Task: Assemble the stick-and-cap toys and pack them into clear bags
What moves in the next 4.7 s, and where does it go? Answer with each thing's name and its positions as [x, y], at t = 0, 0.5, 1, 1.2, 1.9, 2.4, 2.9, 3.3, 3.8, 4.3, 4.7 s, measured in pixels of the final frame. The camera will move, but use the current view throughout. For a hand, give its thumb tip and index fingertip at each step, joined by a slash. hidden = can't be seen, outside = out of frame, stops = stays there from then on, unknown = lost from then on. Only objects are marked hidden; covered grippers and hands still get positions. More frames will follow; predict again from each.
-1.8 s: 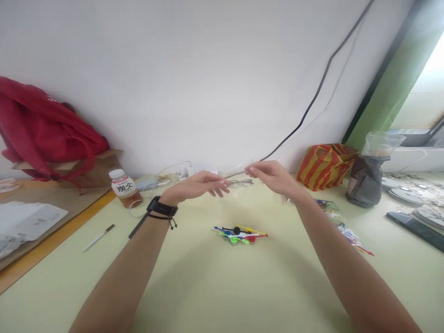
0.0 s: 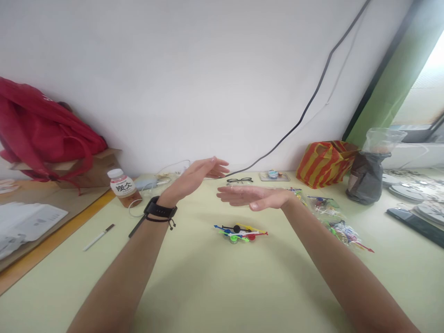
clear plastic bag: [237, 194] [238, 188] [238, 187] [225, 182] [221, 193] [222, 193] [227, 194] [227, 193] [223, 196] [221, 196] [220, 195]
yellow stick-and-cap toy: [249, 228] [249, 228] [249, 228] [249, 228] [250, 228] [254, 192] [244, 183] [246, 180] [213, 207] [209, 205] [208, 204]
black stick-and-cap toy: [237, 228] [237, 228] [237, 228] [237, 228] [237, 228] [237, 228] [237, 228] [237, 228] [237, 228] [237, 228] [220, 226]
left hand: [218, 158]/[231, 167] [251, 208]/[251, 169] [233, 200]/[248, 171] [222, 200]/[226, 171] [220, 199]/[222, 190] [217, 199]/[225, 192] [225, 204]/[233, 197] [225, 204]/[234, 197] [222, 198]/[232, 196] [218, 195]/[228, 195] [217, 193]/[227, 194]
right hand: [249, 211]/[219, 190] [248, 166]/[227, 181] [238, 170]/[228, 186] [233, 187]/[228, 185] [243, 231]/[236, 229] [251, 185]/[253, 187] [249, 182]/[247, 184] [257, 174]/[255, 176] [239, 211]/[242, 211] [235, 219]/[234, 217] [223, 232]/[216, 230]

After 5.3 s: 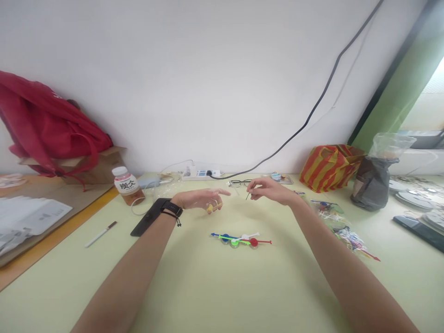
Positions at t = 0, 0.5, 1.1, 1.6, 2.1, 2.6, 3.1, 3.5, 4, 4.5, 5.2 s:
clear plastic bag: [223, 197] [227, 198] [230, 197] [230, 200] [229, 201] [230, 197] [217, 192] [216, 191] [224, 196] [229, 196] [237, 194]
yellow stick-and-cap toy: [210, 208] [214, 208] [218, 208] [222, 210] [221, 210] [222, 211] [213, 200] [216, 195] [225, 198] [230, 201] [238, 206]
black stick-and-cap toy: [250, 190] [250, 181] [247, 183] [232, 199] [226, 205] [226, 205] [215, 194] [214, 193] [222, 195] [231, 197] [239, 202]
blue stick-and-cap toy: [225, 238] [225, 238] [225, 238] [225, 238] [225, 238] [225, 238] [225, 238] [225, 238] [228, 231] [225, 212] [251, 161]
green stick-and-cap toy: [235, 243] [235, 243] [235, 243] [235, 243] [235, 243] [235, 243] [235, 243] [235, 243] [239, 239] [233, 222] [242, 177]
left hand: [220, 194]/[232, 196] [225, 196]/[235, 196] [229, 197]/[239, 193] [232, 200]/[244, 194] [230, 194]/[243, 195] [226, 182]/[241, 198] [219, 184]/[224, 191] [220, 187]/[218, 190] [228, 194]/[230, 187] [234, 210]/[236, 200] [236, 179]/[236, 177]
right hand: [249, 193]/[248, 192] [251, 174]/[251, 174] [248, 172]/[248, 174] [238, 193]/[242, 192] [241, 195]/[243, 194] [249, 190]/[244, 190] [263, 184]/[259, 183] [248, 203]/[243, 205] [236, 239]/[237, 238] [231, 222]/[236, 223] [245, 170]/[249, 173]

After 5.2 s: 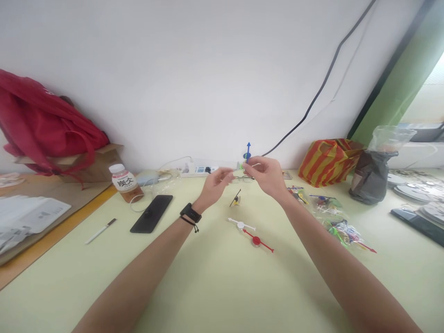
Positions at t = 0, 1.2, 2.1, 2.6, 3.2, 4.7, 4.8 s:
clear plastic bag: [235, 190] [236, 191] [237, 193] [238, 193] [237, 195] [236, 204] [236, 204]
black stick-and-cap toy: [237, 198] [238, 200] [238, 201] [239, 202] [239, 204] [232, 209] [232, 209]
blue stick-and-cap toy: [248, 156] [244, 159] [242, 161] [246, 175] [237, 189] hidden hidden
green stick-and-cap toy: [239, 173] [238, 172] [237, 197] [238, 197] [237, 199] hidden hidden
left hand: [233, 175]/[234, 173] [237, 187]/[239, 189] [233, 187]/[232, 189] [234, 188]/[233, 190] [236, 192]/[233, 194] stops
right hand: [243, 165]/[246, 169] [239, 167]/[243, 171] [246, 164]/[245, 171] [252, 172]/[256, 184] [245, 182]/[239, 187] [225, 205]/[232, 210] [224, 204]/[231, 210]

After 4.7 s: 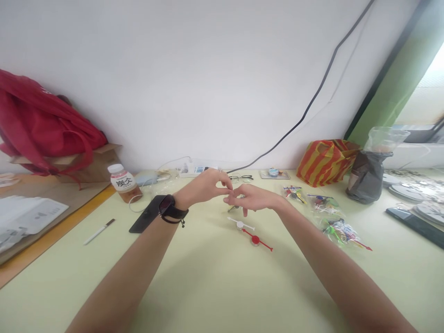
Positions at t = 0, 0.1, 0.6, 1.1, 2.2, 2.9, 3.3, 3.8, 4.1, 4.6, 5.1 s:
clear plastic bag: [235, 203] [235, 204] [236, 199] [236, 198] [235, 198] [239, 191] [240, 189] [235, 190] [229, 189] [234, 192] [235, 192]
black stick-and-cap toy: [231, 208] [231, 209] [231, 205] [232, 206] [232, 205] [236, 195] [236, 195] [229, 193] [229, 191] hidden hidden
green stick-and-cap toy: hidden hidden [237, 191] [240, 180] [235, 196] [234, 192] [233, 191] [226, 194] [227, 195] [229, 197] [230, 200]
white stick-and-cap toy: [240, 225] [240, 225] [240, 225] [240, 225] [240, 225] [240, 225] [240, 225] [240, 225] [240, 224] [245, 185] [246, 177]
left hand: [233, 192]/[232, 196] [232, 192]/[232, 196] [233, 189]/[231, 192] [233, 189]/[232, 193] [234, 192]/[233, 195] [219, 164]/[219, 154] [229, 181]/[228, 162] [238, 201]/[238, 193] [235, 197]/[233, 191] [240, 201]/[238, 192] [243, 202]/[241, 196]
right hand: [224, 205]/[231, 210] [224, 203]/[230, 209] [233, 183]/[237, 193] [235, 173]/[239, 170] [242, 187]/[240, 188] [243, 182]/[242, 186] [242, 178]/[241, 182] [242, 175]/[242, 176] [238, 225]/[240, 221] [246, 189]/[240, 189] [248, 173]/[249, 177]

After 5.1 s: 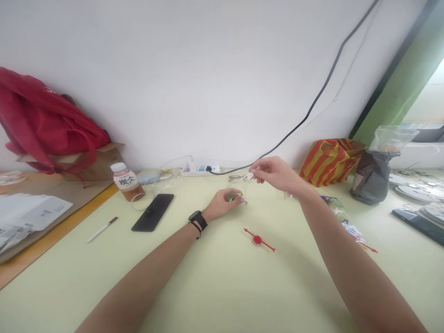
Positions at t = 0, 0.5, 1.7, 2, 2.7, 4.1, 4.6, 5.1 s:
blue stick-and-cap toy: [241, 201] [242, 201] [237, 193] [235, 196] [235, 199] [242, 202] stops
white stick-and-cap toy: [249, 176] [244, 180] [236, 186] [236, 190] [237, 192] hidden hidden hidden
red stick-and-cap toy: [257, 240] [257, 240] [257, 240] [257, 240] [257, 240] [249, 171] [239, 185] [238, 195]
left hand: [245, 201]/[243, 195] [246, 206]/[244, 196] [241, 196]/[239, 189] [237, 190]/[237, 187] [238, 191]/[237, 190] [246, 204]/[243, 189] [247, 204]/[244, 199] [247, 204]/[245, 193]
right hand: [251, 172]/[252, 177] [254, 177]/[250, 174] [251, 183]/[248, 183] [241, 196]/[242, 198] [238, 193]/[239, 197] [253, 160]/[256, 162] [243, 177]/[240, 177] [244, 181]/[243, 182]

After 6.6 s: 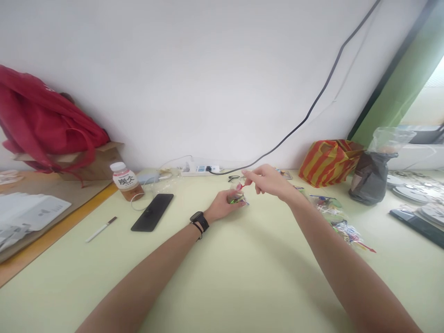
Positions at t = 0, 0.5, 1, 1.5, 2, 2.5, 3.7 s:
red stick-and-cap toy: [240, 186] [239, 192] stops
right hand: [241, 172]/[248, 188] [235, 184]/[248, 200] [241, 175]/[256, 189] [234, 184]/[241, 200] [236, 186]/[242, 199] [235, 182]/[242, 199] [239, 179]/[244, 192]

